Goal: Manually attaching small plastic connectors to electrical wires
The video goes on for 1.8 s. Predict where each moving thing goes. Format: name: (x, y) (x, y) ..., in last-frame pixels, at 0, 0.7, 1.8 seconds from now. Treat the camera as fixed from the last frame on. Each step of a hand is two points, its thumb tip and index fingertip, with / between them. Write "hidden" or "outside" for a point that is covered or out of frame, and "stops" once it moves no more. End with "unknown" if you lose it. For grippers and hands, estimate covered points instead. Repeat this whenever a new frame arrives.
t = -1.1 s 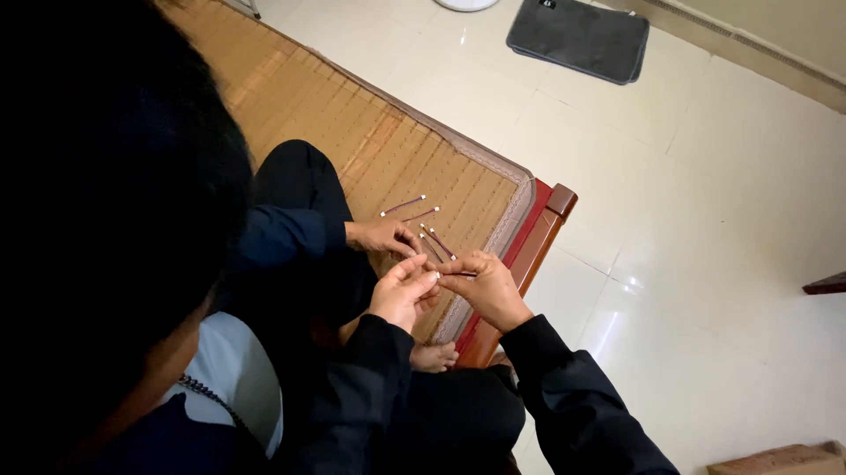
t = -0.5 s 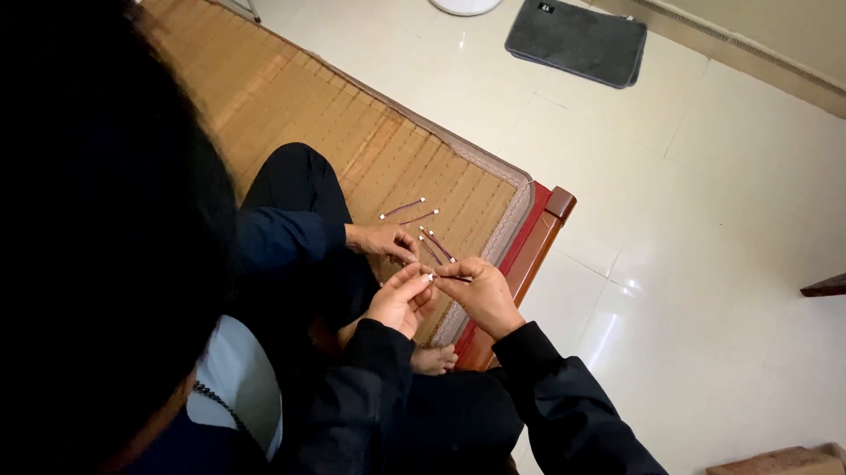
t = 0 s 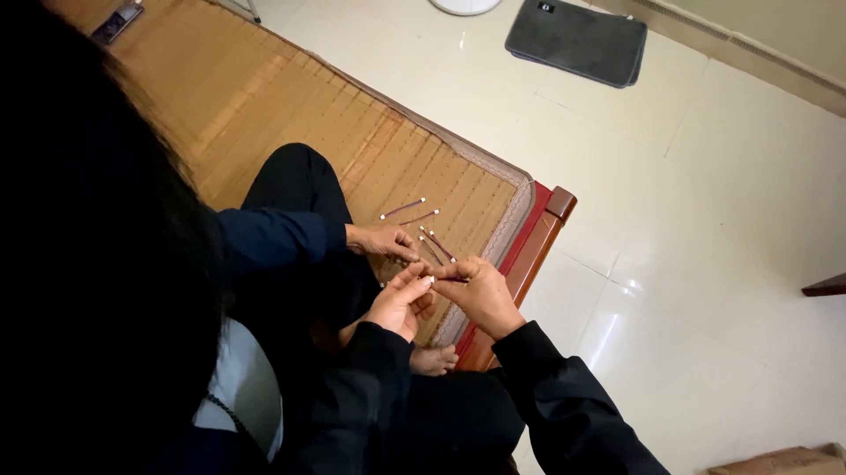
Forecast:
right hand: (430, 286)/(434, 273) (424, 290)/(427, 273) (462, 264)/(464, 254)

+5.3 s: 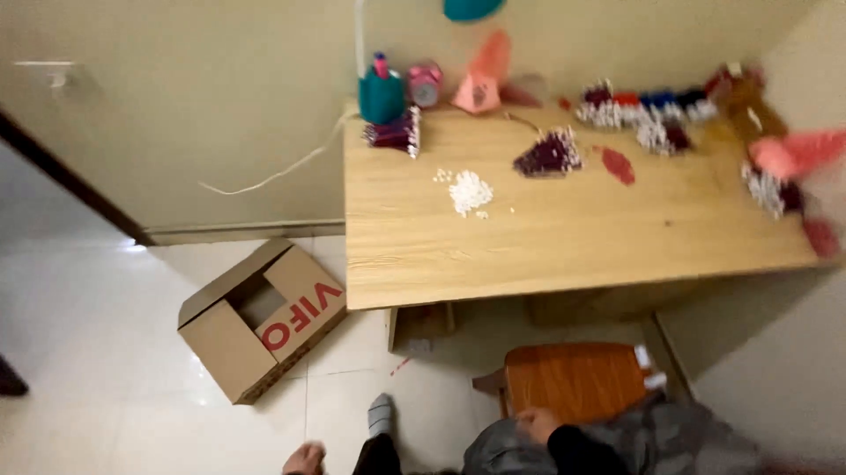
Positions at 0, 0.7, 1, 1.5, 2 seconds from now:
red and blue wire with white connector: hidden hidden (526, 196) (559, 184) (583, 198)
left hand: (330, 453)/(326, 442) (438, 229)/(441, 248) (506, 209)/(503, 225) (565, 186)/(564, 170) (554, 194)/(558, 183)
right hand: (513, 422)/(515, 419) (555, 212)/(559, 207) (550, 188)/(551, 189) (581, 185)/(577, 185) (596, 191)/(592, 193)

